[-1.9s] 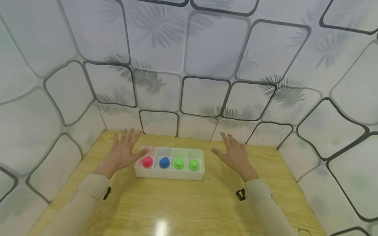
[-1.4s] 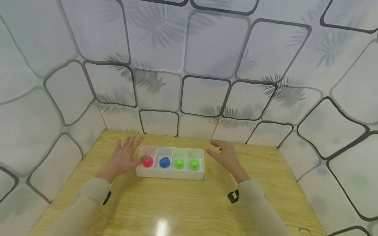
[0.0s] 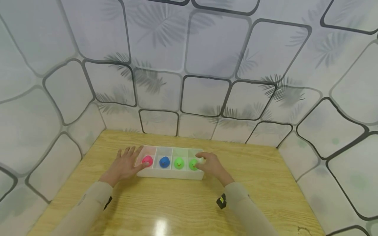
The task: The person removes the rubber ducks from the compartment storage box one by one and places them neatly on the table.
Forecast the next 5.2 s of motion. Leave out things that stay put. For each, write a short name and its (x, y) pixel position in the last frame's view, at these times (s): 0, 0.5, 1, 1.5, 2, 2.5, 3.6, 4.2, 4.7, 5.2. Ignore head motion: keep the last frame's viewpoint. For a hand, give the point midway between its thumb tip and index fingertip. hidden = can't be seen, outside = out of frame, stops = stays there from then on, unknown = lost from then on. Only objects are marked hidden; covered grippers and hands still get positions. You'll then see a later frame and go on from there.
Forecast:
green rubber duck: (193, 165) (193, 165) (193, 164) (194, 164) (194, 163) (196, 157) (212, 153) (215, 157) (216, 160) (215, 161)
right hand: (195, 161) (193, 162) (192, 163) (192, 164) (193, 163) (195, 156) (211, 152) (215, 156) (215, 159) (215, 160)

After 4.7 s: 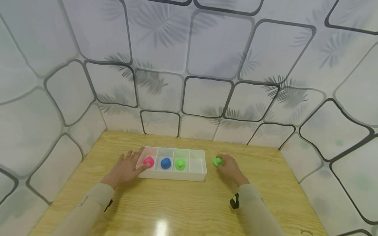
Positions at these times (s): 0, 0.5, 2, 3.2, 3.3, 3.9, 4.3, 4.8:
right hand: (217, 161) (217, 162) (195, 153) (182, 163) (182, 164) stops

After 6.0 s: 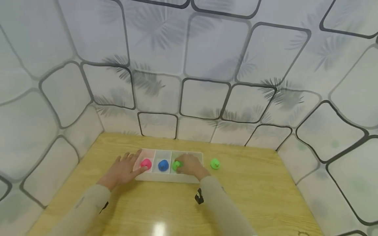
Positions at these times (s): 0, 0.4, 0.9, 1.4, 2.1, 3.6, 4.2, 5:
green rubber duck: (177, 166) (177, 163) (182, 159) (191, 156) (209, 155) (228, 162) stops
right hand: (176, 165) (176, 161) (179, 159) (188, 155) (209, 155) (229, 162) stops

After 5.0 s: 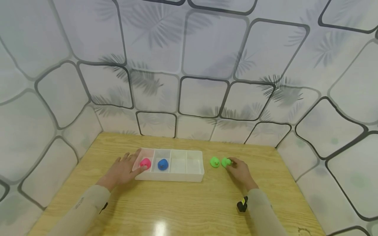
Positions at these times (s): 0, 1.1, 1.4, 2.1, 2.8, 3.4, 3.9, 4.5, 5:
right hand: (227, 162) (205, 150) (195, 150) (181, 153) (167, 156) (162, 162) (162, 164) stops

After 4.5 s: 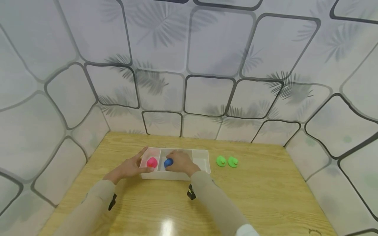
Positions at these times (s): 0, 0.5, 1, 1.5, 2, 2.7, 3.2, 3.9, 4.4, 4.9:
blue rubber duck: (168, 163) (168, 163) (170, 161) (170, 157) (179, 155) (191, 154) (197, 153) (214, 152) (227, 152) (237, 155)
right hand: (166, 163) (166, 164) (168, 163) (168, 158) (176, 156) (187, 155) (194, 153) (214, 151) (226, 151) (236, 154)

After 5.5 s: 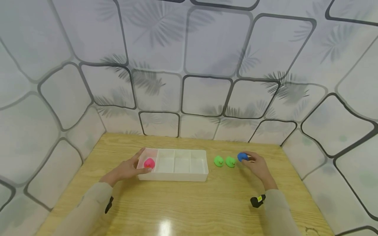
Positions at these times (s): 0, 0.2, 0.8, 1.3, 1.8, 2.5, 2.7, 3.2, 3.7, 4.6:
right hand: (241, 156) (243, 157) (243, 161) (242, 161) (241, 160) (234, 146) (227, 145) (203, 146) (184, 147) (160, 153)

